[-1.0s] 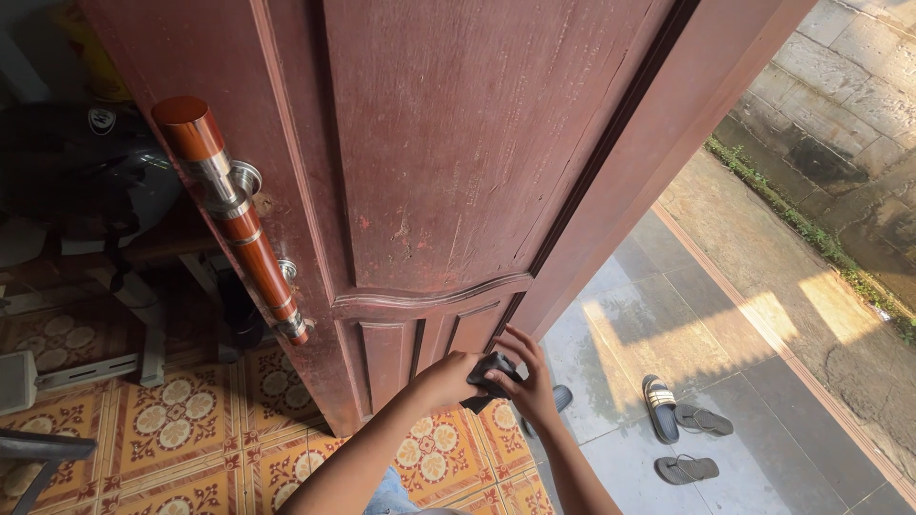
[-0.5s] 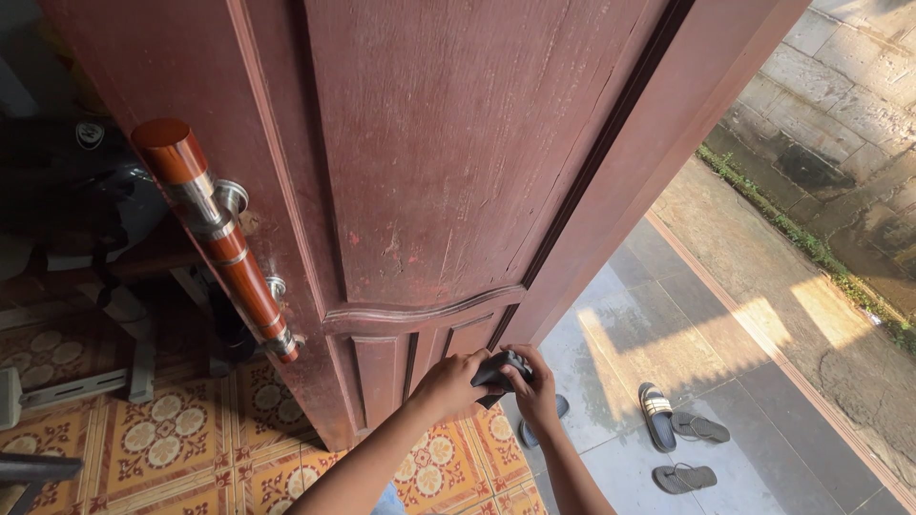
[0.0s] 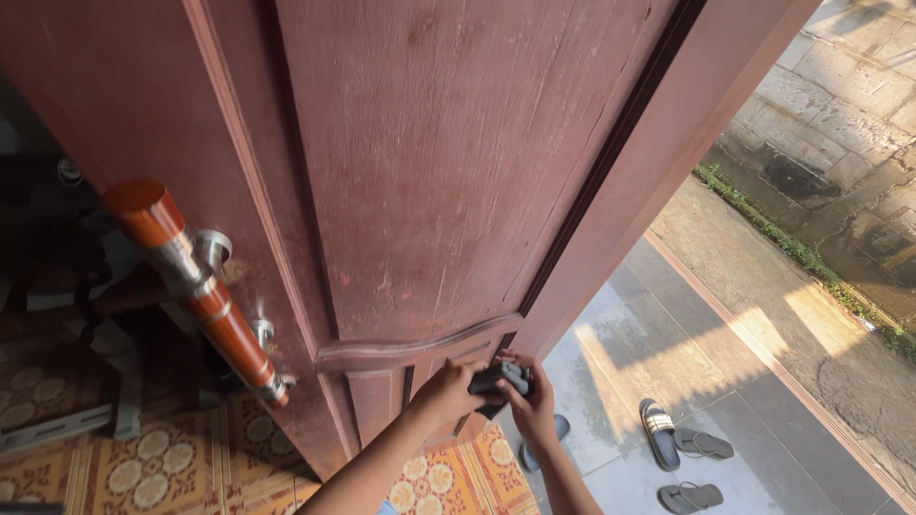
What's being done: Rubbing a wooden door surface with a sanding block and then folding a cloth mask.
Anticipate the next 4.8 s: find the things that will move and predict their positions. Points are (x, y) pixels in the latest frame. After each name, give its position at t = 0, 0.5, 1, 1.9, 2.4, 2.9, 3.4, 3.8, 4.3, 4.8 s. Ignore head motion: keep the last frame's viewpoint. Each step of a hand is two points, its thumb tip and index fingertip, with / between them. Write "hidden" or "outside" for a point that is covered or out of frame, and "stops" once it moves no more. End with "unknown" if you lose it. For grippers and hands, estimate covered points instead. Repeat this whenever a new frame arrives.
dark gray folded sanding pad: (499, 383) (490, 353) (481, 345) (497, 335) (516, 333) (523, 324) (531, 321) (573, 275) (564, 243) (570, 225)
left hand: (500, 401)/(491, 376) (486, 340)/(480, 328) (462, 316)/(471, 315) (469, 311)/(484, 298) (496, 305)/(504, 295) (534, 294)/(500, 302) (534, 282)/(515, 295) (527, 242)/(535, 199) (517, 248)/(538, 214) (517, 248)/(535, 212)
right hand: (497, 379)/(508, 362) (486, 356)/(503, 344) (463, 347)/(485, 314) (492, 340)/(502, 317) (533, 309)/(523, 317) (555, 300)/(528, 311) (555, 302)/(543, 295) (575, 259)/(591, 252) (562, 232)/(581, 221) (571, 209)/(592, 201)

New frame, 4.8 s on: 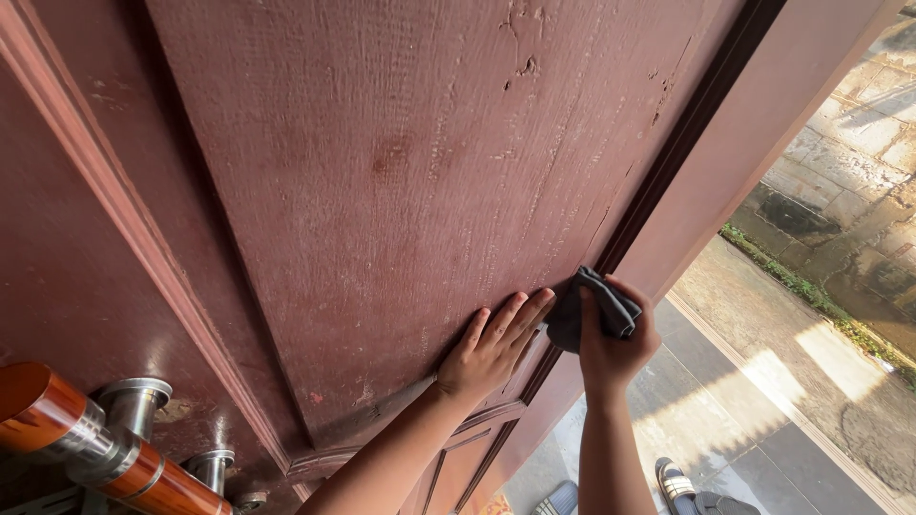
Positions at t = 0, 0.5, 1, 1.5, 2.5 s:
dark gray folded sanding pad: (587, 309) (579, 317) (574, 324) (580, 306) (578, 299)
right hand: (587, 290)/(610, 282) (578, 299)/(600, 291) (575, 307)/(595, 301) (581, 288)/(603, 281) (582, 278)/(604, 274)

